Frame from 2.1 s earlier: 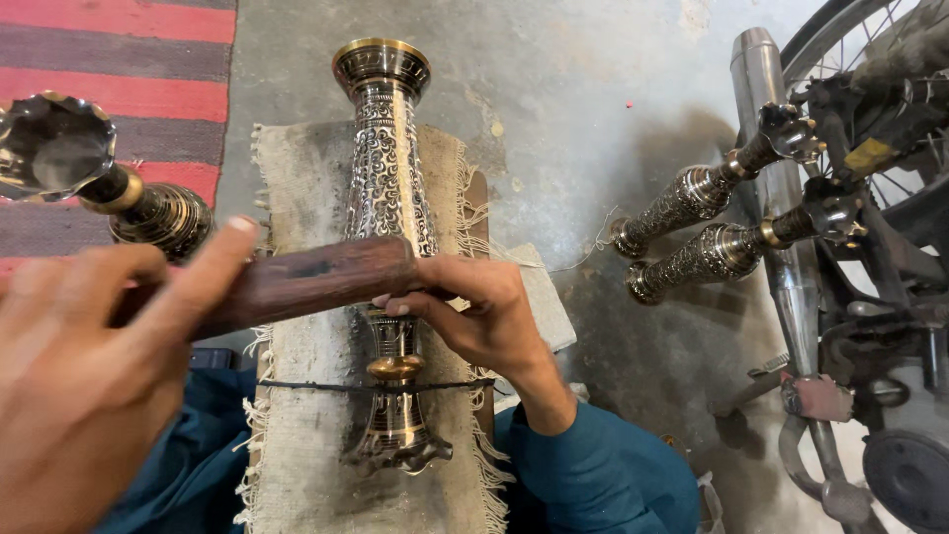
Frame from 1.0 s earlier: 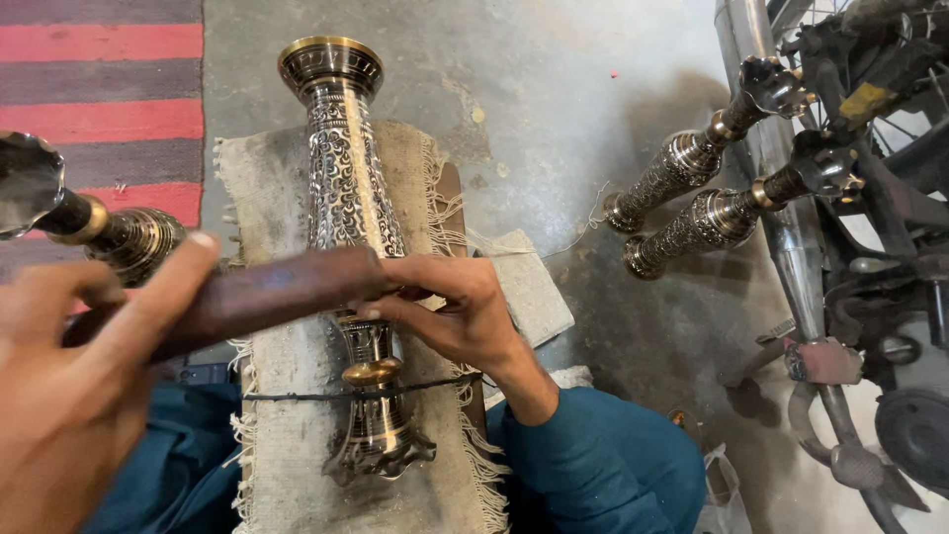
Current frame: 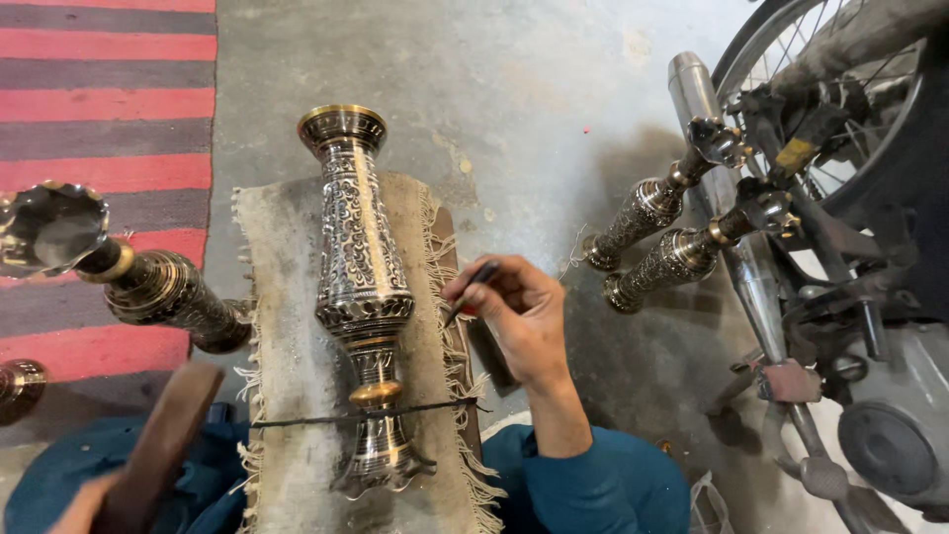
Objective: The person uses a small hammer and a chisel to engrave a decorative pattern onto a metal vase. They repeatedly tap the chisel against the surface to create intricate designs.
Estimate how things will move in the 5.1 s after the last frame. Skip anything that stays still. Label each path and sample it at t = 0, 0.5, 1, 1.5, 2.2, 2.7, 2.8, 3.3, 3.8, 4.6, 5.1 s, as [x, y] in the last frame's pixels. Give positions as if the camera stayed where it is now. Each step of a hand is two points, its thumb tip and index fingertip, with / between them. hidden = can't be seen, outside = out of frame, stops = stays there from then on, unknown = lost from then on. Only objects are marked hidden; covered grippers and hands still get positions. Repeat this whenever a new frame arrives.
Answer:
dark wooden mallet stick: [148, 467] [157, 506] [156, 494] [163, 418] [227, 394] [225, 381] [229, 382] [231, 370] [220, 362] [224, 358] [201, 348]
small metal chisel: [469, 294] [333, 331] [302, 339] [294, 329] stops
left hand: [159, 505]/[133, 434] [169, 533]/[138, 491] [186, 517]/[154, 473] [213, 482]/[186, 419] [201, 465]/[202, 377] [203, 435]/[200, 352] [202, 435]/[203, 358] [201, 424]/[210, 320] [190, 422]/[199, 320] [190, 418]/[196, 315] [185, 396]/[169, 300]
right hand: [468, 293]/[466, 270] [338, 347]/[329, 312] [300, 357]/[294, 322] [296, 352]/[287, 315] [291, 352]/[282, 317] [291, 353]/[286, 314] [292, 353]/[287, 314] [294, 354]/[292, 316] stops

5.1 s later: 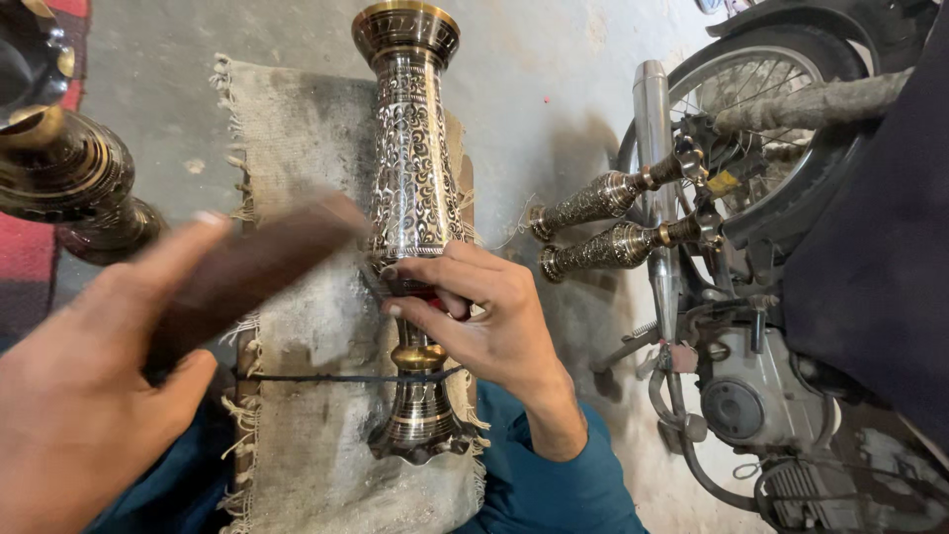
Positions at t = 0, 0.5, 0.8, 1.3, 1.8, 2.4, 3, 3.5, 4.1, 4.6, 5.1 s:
dark wooden mallet stick: [237, 289] [260, 295] [256, 279] [265, 281] [282, 281] [289, 265] [321, 278] [338, 274] [330, 265] [190, 292] [132, 396]
small metal chisel: [393, 283] [405, 285] [405, 280] [416, 276] [428, 275] [433, 278] [451, 283] [461, 283] [471, 282] [530, 278] [541, 332]
left hand: [208, 348]/[199, 220] [212, 354]/[236, 227] [214, 345]/[225, 218] [208, 353]/[239, 217] [215, 341]/[268, 214] [237, 333]/[289, 208] [235, 338]/[302, 207] [241, 325]/[319, 199] [236, 305]/[323, 192] [181, 365]/[195, 246] [492, 466]/[504, 422]
right hand: [393, 309]/[401, 266] [404, 310]/[413, 266] [408, 308]/[417, 265] [416, 307]/[427, 265] [425, 304]/[437, 264] [433, 307]/[446, 263] [445, 303]/[455, 263] [450, 305]/[460, 264] [461, 304]/[471, 260] [530, 276]/[536, 254] [537, 334]/[541, 315]

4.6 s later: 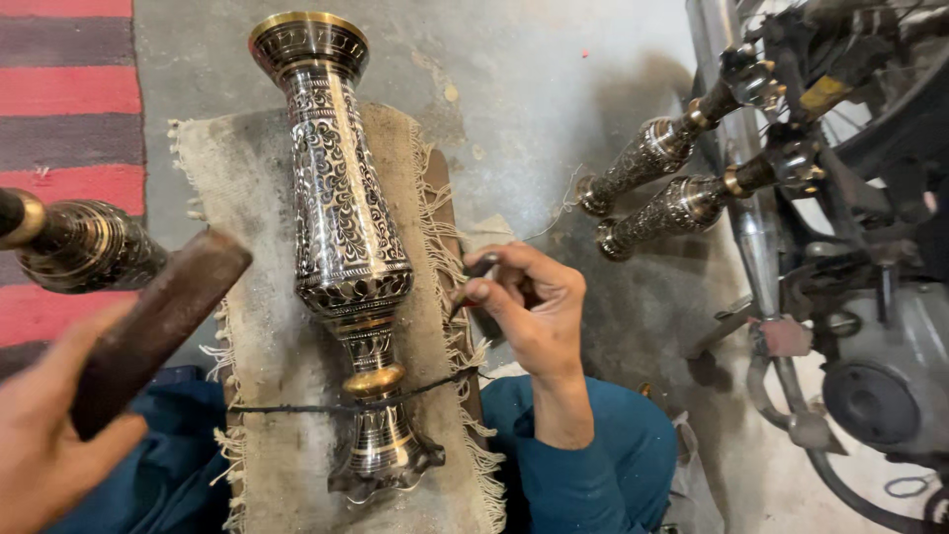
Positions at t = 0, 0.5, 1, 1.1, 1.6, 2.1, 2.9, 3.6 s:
dark wooden mallet stick: [136, 344] [136, 432] [136, 432] [136, 432] [136, 432] [170, 411] [159, 365] [146, 353]
small metal chisel: [470, 286] [473, 351] [409, 355] [358, 364] [286, 334] [259, 329] [264, 328] [276, 324]
engraved black and brass vase: [348, 240] [348, 240] [333, 257] [327, 258] [308, 260] [299, 256] stops
left hand: [145, 409]/[137, 303] [423, 507]/[435, 457] [395, 533]/[404, 527] outside/[402, 528] outside/[370, 498] [183, 455]/[173, 398] [162, 440]/[150, 308] [156, 418]/[135, 297]
right hand: [468, 284]/[474, 258] [469, 353]/[470, 331] [407, 363]/[404, 324] [361, 367]/[354, 327] [290, 353]/[276, 312] [268, 357]/[254, 310] [271, 355]/[260, 308] [280, 353]/[273, 314]

